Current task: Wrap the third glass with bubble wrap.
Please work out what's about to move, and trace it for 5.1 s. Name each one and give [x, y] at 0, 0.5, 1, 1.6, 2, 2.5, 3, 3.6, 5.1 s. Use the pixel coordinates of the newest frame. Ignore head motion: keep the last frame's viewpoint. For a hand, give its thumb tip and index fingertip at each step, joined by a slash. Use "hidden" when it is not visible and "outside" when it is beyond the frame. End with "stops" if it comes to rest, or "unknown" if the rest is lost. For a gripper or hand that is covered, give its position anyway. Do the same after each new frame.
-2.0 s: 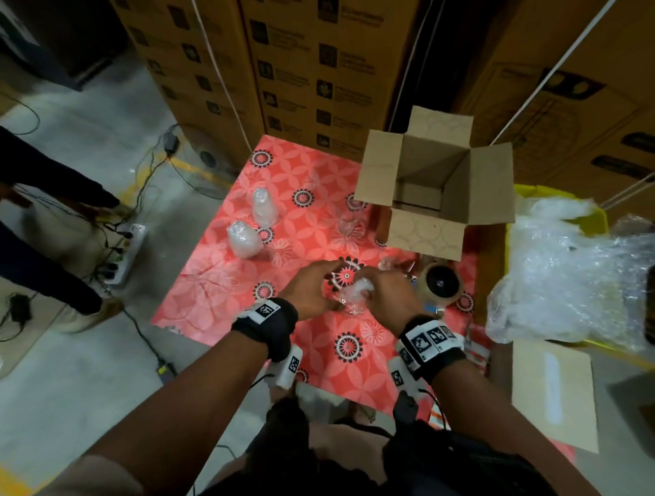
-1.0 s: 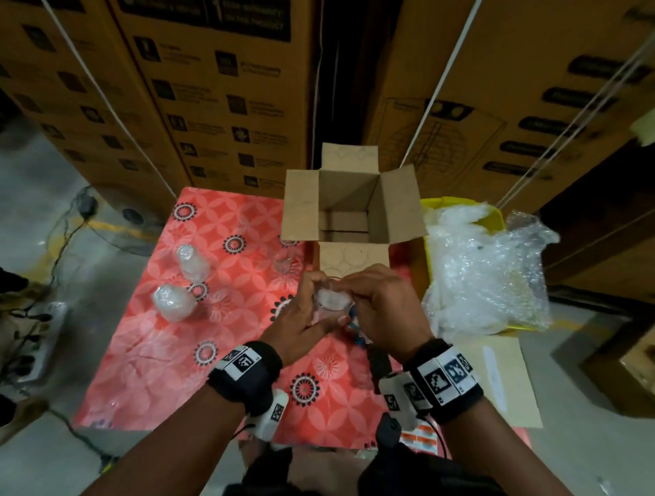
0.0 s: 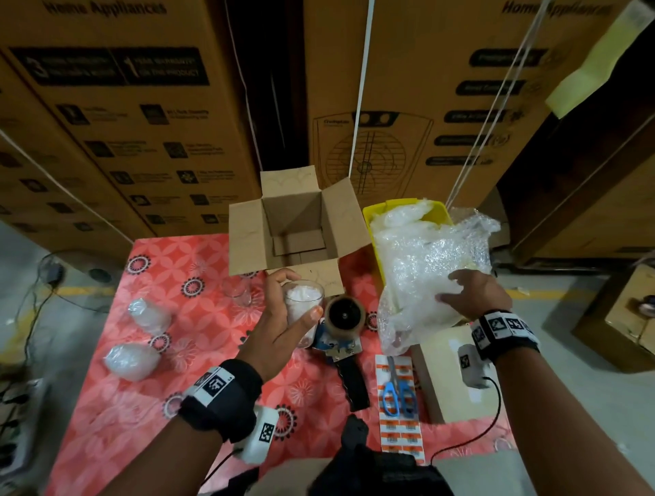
clear glass stuffed with bubble wrap: [303, 310] [307, 302] [300, 305] [291, 305] [290, 310] [288, 311] [294, 301] [313, 310] [254, 298]
sheet of bubble wrap: [445, 264] [482, 245] [440, 259] [424, 263] [427, 263] [456, 220] [403, 230] [379, 264] [391, 244]
left hand: [316, 309]/[300, 280] [322, 301]/[302, 270] [315, 306]/[293, 276] [306, 307]/[285, 279] [303, 312]/[282, 282] [302, 312]/[280, 283] [322, 307]/[294, 266] [338, 322]/[336, 264] [281, 293]/[255, 257]
right hand: [435, 295]/[451, 281] [518, 258]/[530, 240] [394, 290]/[410, 272] [453, 220]/[456, 223] [428, 268]/[444, 244] [495, 200]/[477, 218] [448, 209]/[427, 202] [424, 222]/[379, 227] [417, 242]/[417, 214]

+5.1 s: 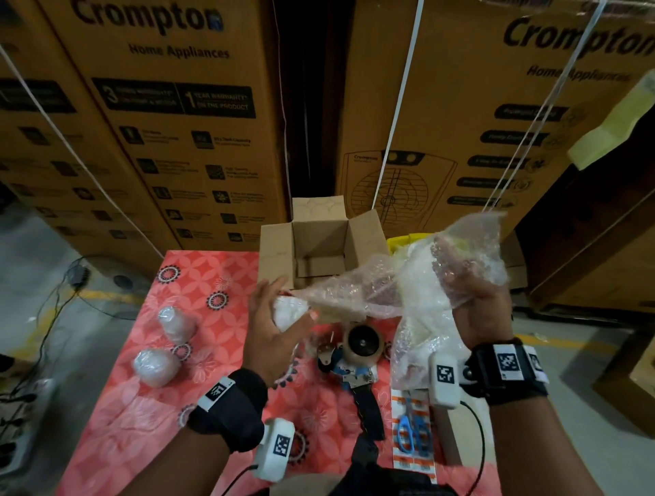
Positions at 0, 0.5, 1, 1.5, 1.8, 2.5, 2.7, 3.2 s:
clear glass stuffed with bubble wrap: [290, 313] [307, 305] [275, 306] [294, 290] [289, 281] [288, 271] [292, 266] [293, 257]
sheet of bubble wrap: [420, 274] [334, 305] [283, 326] [282, 316] [279, 307] stops
left hand: [317, 311]/[293, 275] [330, 315]/[287, 263] [284, 297]/[265, 272] [280, 283]/[264, 246] [261, 267]/[268, 263] [280, 298]/[276, 237] [276, 291]/[273, 236] [265, 264]/[268, 257]
right hand: [446, 274]/[445, 249] [351, 320]/[332, 310] [289, 286]/[277, 263] [276, 303]/[304, 249] [263, 292]/[288, 246] [295, 301]/[298, 219] [290, 297]/[300, 214] [274, 274]/[281, 236]

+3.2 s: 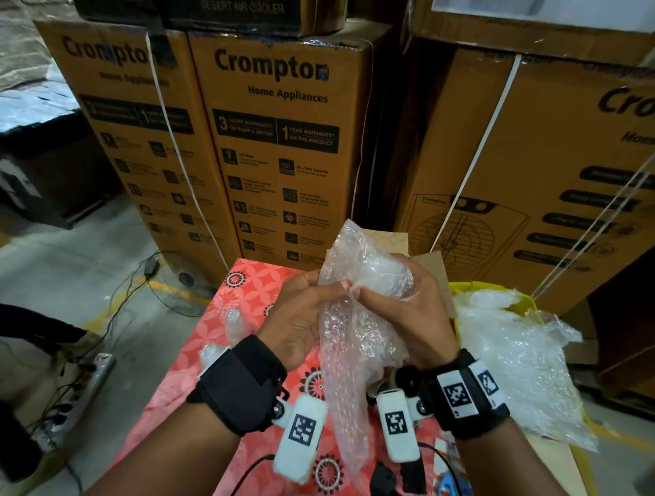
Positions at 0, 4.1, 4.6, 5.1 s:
clear glass stuffed with bubble wrap: [377, 283] [309, 296] [292, 307] [289, 304]
sheet of bubble wrap: [356, 327] hidden [293, 302] [289, 286]
right hand: [359, 295]/[369, 263] [294, 313]/[323, 277] [292, 325]/[285, 317] [308, 336]/[280, 311]

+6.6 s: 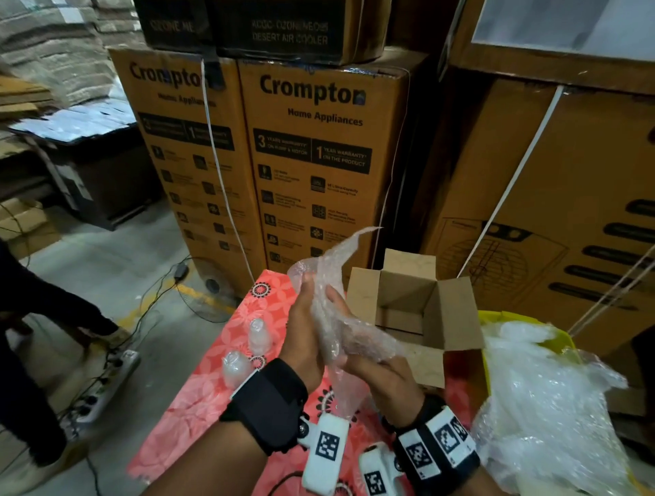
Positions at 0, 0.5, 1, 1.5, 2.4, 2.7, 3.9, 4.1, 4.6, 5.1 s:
clear glass stuffed with bubble wrap: [327, 322] [335, 320] [355, 310] [369, 303] [424, 316] [423, 316] [424, 313] [424, 313] [418, 313] [413, 311]
sheet of bubble wrap: [343, 322] [365, 307] [352, 301] [369, 289] [425, 309] [423, 310] [425, 307] [424, 307] [419, 307] [413, 306]
left hand: [319, 287]/[343, 297] [339, 301]/[345, 296] [333, 292]/[346, 283] [374, 308]/[365, 284] [318, 255]/[312, 239] [329, 258]/[327, 245] [333, 262]/[337, 260] stops
right hand: [343, 344]/[337, 308] [368, 341]/[360, 330] [346, 344]/[375, 283] [357, 346]/[386, 303] [400, 342]/[441, 309] [402, 349]/[438, 312] [405, 347]/[441, 311] [405, 346]/[441, 312] [401, 348]/[439, 310] [393, 346]/[428, 312]

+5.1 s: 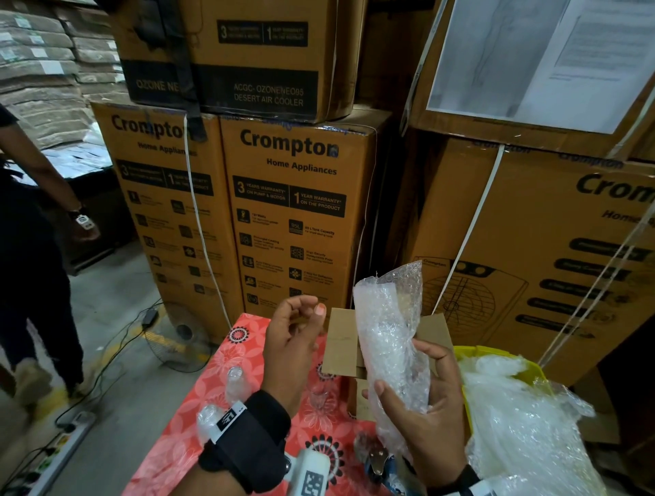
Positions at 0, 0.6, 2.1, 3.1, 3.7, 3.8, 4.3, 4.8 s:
clear glass stuffed with bubble wrap: [392, 353] [365, 352] [334, 325] [347, 306] [355, 318] [358, 322] [350, 319] [358, 320]
sheet of bubble wrap: [392, 348] [365, 347] [334, 320] [349, 300] [358, 310] [361, 314] [350, 319] [358, 327]
left hand: [317, 308]/[316, 303] [359, 335]/[376, 332] [365, 332]/[339, 292] [370, 324]/[336, 274] [384, 329]/[360, 318] [386, 335]/[355, 324] [387, 327]/[358, 301] [393, 317]/[357, 296]
right hand: [375, 390]/[406, 353] [388, 358]/[379, 340] [389, 333]/[403, 319] [352, 320]/[357, 318] [363, 334]/[389, 284] [359, 332]/[388, 268] [362, 317]/[355, 307] [402, 288]/[393, 284]

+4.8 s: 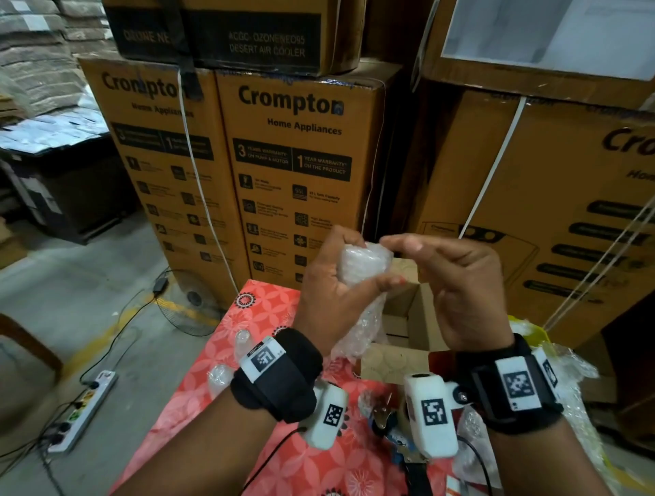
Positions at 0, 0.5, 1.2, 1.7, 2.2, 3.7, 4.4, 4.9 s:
clear glass stuffed with bubble wrap: [362, 281] [325, 250] [350, 257] [345, 259] [352, 292] [363, 298] [363, 284] [351, 303]
sheet of bubble wrap: [362, 288] [329, 255] [350, 257] [345, 259] [352, 292] [363, 298] [363, 282] [351, 302]
left hand: [399, 278]/[362, 257] [315, 197]/[304, 219] [366, 252]/[336, 232] [357, 252]/[334, 238] [362, 266]/[352, 258] [376, 322]/[357, 250] [385, 291]/[379, 267] [372, 306]/[369, 276]
right hand: [410, 247]/[400, 244] [342, 325]/[342, 281] [392, 275]/[391, 264] [368, 309]/[374, 253] [368, 313]/[378, 289] [348, 344]/[346, 266] [358, 308]/[360, 285] [326, 330]/[337, 253]

